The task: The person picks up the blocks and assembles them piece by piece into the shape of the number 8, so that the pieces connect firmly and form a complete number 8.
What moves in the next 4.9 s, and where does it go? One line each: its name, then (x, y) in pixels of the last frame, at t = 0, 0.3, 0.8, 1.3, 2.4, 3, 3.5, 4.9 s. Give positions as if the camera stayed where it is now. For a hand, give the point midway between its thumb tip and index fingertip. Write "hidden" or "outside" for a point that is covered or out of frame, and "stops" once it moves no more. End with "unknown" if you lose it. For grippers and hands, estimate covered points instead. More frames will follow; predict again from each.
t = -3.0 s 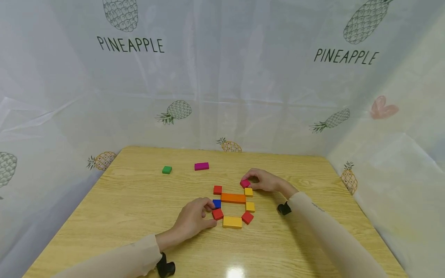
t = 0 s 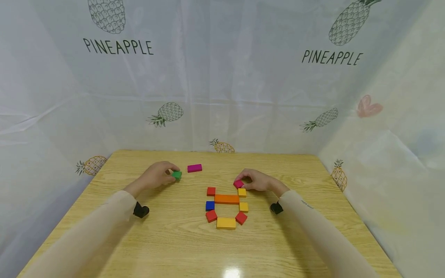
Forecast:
small green square block: (177, 175) (189, 175) (207, 175) (212, 179) (214, 183) stops
left hand: (176, 177) (189, 177) (208, 178) (213, 182) stops

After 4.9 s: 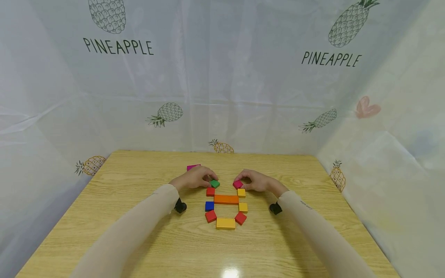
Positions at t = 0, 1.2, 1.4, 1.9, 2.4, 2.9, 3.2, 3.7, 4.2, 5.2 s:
magenta rectangular block: (193, 167) (193, 167) (193, 167) (193, 167) (195, 168) (195, 168) (195, 167) (210, 167) (222, 172) (226, 179)
left hand: (215, 185) (215, 184) (210, 180) (193, 165) (194, 168) (194, 171) (195, 170) (210, 170) (222, 175) (226, 183)

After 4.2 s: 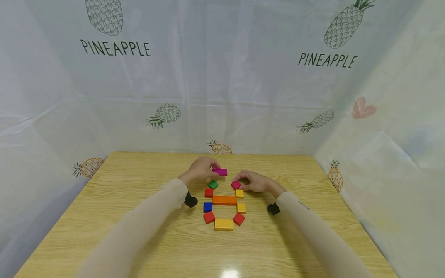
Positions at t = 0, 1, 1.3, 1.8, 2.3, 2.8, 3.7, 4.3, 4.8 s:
magenta rectangular block: (220, 172) (225, 180) stops
left hand: (220, 175) (224, 184) stops

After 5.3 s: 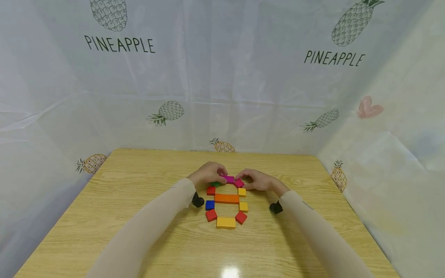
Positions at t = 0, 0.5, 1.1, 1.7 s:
left hand: (228, 180) (220, 174) (216, 179) (214, 183)
right hand: (240, 186) (241, 184) (248, 183) (258, 179)

